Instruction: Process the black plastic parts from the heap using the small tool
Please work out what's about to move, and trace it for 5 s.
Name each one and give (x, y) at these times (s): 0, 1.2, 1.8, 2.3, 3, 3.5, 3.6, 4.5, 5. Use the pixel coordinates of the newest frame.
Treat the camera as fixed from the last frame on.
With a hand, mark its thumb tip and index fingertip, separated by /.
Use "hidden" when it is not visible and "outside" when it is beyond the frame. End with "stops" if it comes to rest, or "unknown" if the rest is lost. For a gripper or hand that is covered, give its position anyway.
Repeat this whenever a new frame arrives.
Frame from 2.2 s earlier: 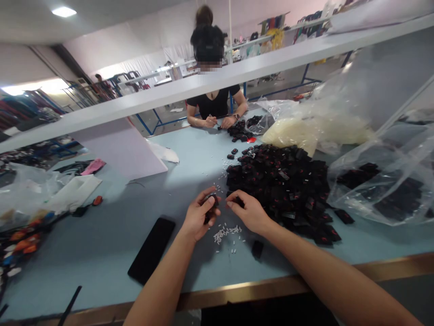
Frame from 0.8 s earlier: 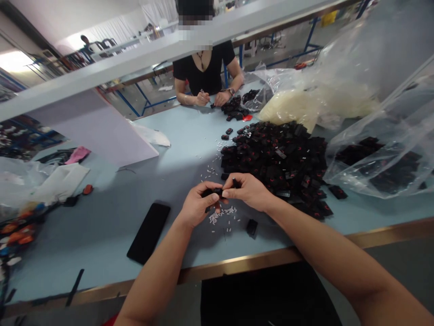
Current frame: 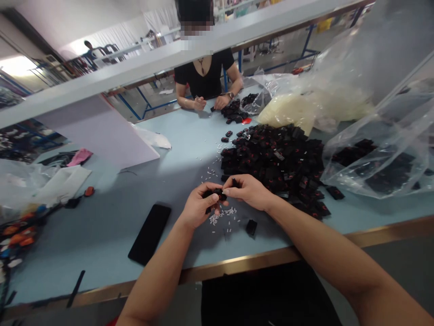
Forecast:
thin black hand tool: (235, 183) hidden (236, 183) (234, 187) (237, 189) (235, 195) (233, 198) (243, 184) (242, 176)
small black plastic part: (219, 194) (208, 184) (213, 187) (216, 189) (214, 187) (214, 186) (214, 187) stops
small black plastic part: (208, 210) (201, 200) (204, 204) (207, 206) stops
left hand: (220, 195)/(220, 188) (208, 182)/(208, 178) (213, 186)/(212, 181) (218, 190)/(216, 185) (215, 186)/(213, 182) (214, 187)/(212, 182) (217, 188)/(214, 183) (214, 186)/(212, 182) (217, 190)/(215, 185)
right hand: (223, 191)/(224, 192) (223, 204)/(221, 206) (223, 185)/(225, 188) (224, 188)/(225, 190) (225, 185)/(218, 185) (224, 190)/(215, 184) (223, 194)/(215, 187) (242, 165)/(228, 180) (230, 177)/(229, 179)

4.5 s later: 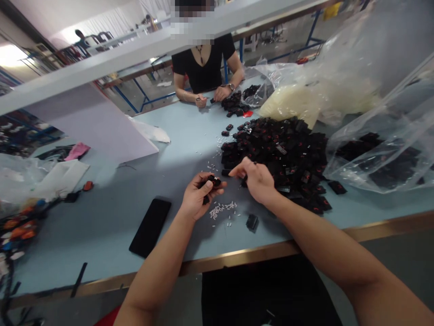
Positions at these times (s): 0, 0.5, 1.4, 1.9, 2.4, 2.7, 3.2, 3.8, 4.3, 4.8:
thin black hand tool: (244, 179) (242, 171) (242, 173) (241, 173) (243, 172) (243, 172) (242, 173) (239, 175) (231, 183) (243, 169)
small black plastic part: (215, 182) (217, 184) (220, 185) (220, 186) (220, 187) (220, 186) (221, 186) (220, 186) (214, 182) (207, 190)
small black plastic part: (205, 199) (207, 201) (209, 203) (210, 203) (209, 204) (209, 203) (209, 203) (209, 203) (205, 199) (205, 188)
left hand: (215, 181)/(212, 177) (217, 185)/(215, 180) (219, 187)/(217, 182) (220, 188)/(218, 183) (220, 188)/(217, 183) (220, 188)/(217, 182) (220, 188)/(217, 183) (220, 187)/(217, 182) (216, 180)/(213, 179) (211, 176)/(211, 176)
right hand: (243, 159)/(229, 175) (230, 172)/(229, 174) (229, 174)/(228, 179) (228, 177)/(227, 181) (229, 174)/(228, 179) (229, 175)/(229, 180) (228, 176)/(229, 181) (226, 178)/(227, 183) (218, 187)/(222, 189) (230, 166)/(228, 167)

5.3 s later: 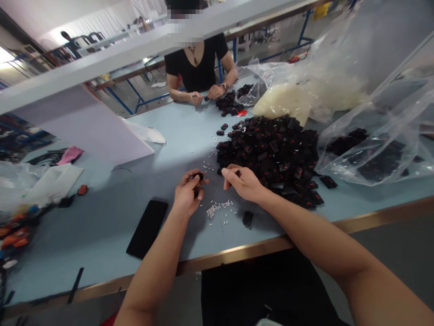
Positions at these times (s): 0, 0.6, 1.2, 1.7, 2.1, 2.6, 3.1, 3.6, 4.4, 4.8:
thin black hand tool: (237, 173) hidden hidden (223, 202) (220, 195) (235, 172) (235, 174) (234, 173) (232, 185) (232, 191)
small black plastic part: (196, 193) (197, 194) (198, 194) (199, 195) (198, 194) (200, 196) (203, 197) (205, 199) stops
small black plastic part: (199, 177) (203, 177) (204, 177) (204, 178) (203, 177) (209, 180) (208, 180) (214, 182) stops
left hand: (201, 176)/(198, 172) (203, 173)/(201, 174) (204, 174)/(202, 175) (205, 174)/(202, 175) (205, 175)/(202, 174) (212, 183)/(206, 175) (212, 181)/(212, 172) (213, 183)/(208, 180) stops
right hand: (222, 170)/(223, 187) (225, 206)/(225, 204) (225, 202)/(223, 201) (225, 201)/(222, 199) (225, 194)/(217, 197) (221, 179)/(222, 178) (219, 178)/(222, 181) (220, 177)/(220, 179) (222, 181)/(218, 184) (222, 185)/(213, 184)

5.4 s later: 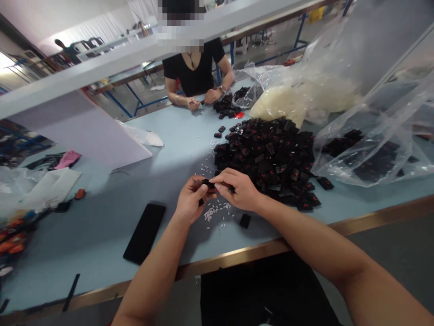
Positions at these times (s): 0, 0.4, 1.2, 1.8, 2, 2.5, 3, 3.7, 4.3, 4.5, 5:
thin black hand tool: (229, 187) (227, 179) (219, 198) (218, 199) (216, 197) (228, 173) (227, 177) (227, 176) (233, 171) (233, 173) (232, 177)
small black plastic part: (201, 201) (199, 201) hidden hidden (168, 189) stops
small black plastic part: (210, 185) (208, 183) (179, 176) (179, 174) (200, 181) (209, 184) (213, 186) (213, 186) (206, 185) (206, 185) (211, 186)
left hand: (209, 185)/(204, 181) (207, 184)/(202, 180) (183, 177)/(181, 175) (182, 177)/(180, 175) (198, 181)/(195, 178) (207, 185)/(204, 181) (212, 188)/(208, 184) (212, 188)/(208, 181) (208, 184)/(203, 180) (207, 184)/(203, 179) (213, 188)/(210, 184)
right hand: (219, 184)/(211, 183) (221, 180)/(217, 180) (218, 201)/(218, 199) (218, 200)/(220, 200) (220, 198)/(220, 199) (220, 175)/(219, 177) (217, 180)/(218, 183) (215, 181)/(222, 183) (231, 159)/(222, 172) (233, 160)/(220, 167) (221, 179)/(220, 181)

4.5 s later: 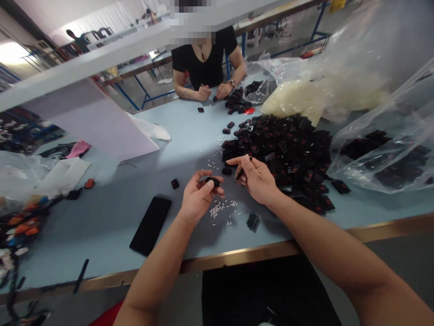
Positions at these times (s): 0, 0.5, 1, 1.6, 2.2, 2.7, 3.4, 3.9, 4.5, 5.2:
thin black hand tool: (242, 170) (241, 175) (242, 175) (242, 175) (240, 176) (243, 174) (229, 186) (229, 186) (228, 191) (225, 192)
left hand: (215, 181)/(211, 175) (221, 185)/(217, 181) (220, 185)/(218, 182) (222, 185)/(218, 182) (223, 186)/(219, 183) (220, 183)/(217, 180) (216, 178)/(212, 178) stops
right hand: (244, 157)/(228, 164) (230, 176)/(228, 178) (230, 176)/(229, 179) (230, 177)/(228, 180) (229, 179)/(227, 181) (232, 174)/(229, 177) (224, 185)/(217, 183) (224, 184)/(218, 182) (223, 189)/(217, 187) (221, 190)/(214, 188)

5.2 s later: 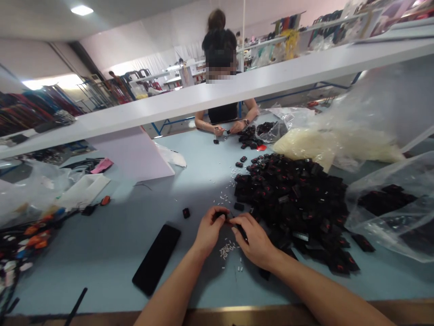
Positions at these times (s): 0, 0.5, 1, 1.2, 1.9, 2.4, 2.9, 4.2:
thin black hand tool: (240, 231) (239, 224) (239, 226) (243, 226) (253, 226) (250, 232) (253, 225) (257, 215)
small black plastic part: (220, 216) (219, 215) (217, 214) (220, 217) (229, 218) (230, 219) (231, 224) (230, 219)
left hand: (225, 216)/(227, 212) (225, 215)/(225, 212) (224, 215)/(225, 212) (226, 216)/(227, 211) (234, 221)/(234, 213) (234, 221)/(235, 214) (234, 226)/(239, 220) (234, 222)/(236, 216)
right hand: (236, 228)/(229, 224) (235, 222)/(231, 217) (235, 225)/(230, 221) (235, 226)/(232, 216) (243, 224)/(239, 222) (245, 229)/(235, 228) (247, 226)/(242, 227) (245, 218)/(244, 216)

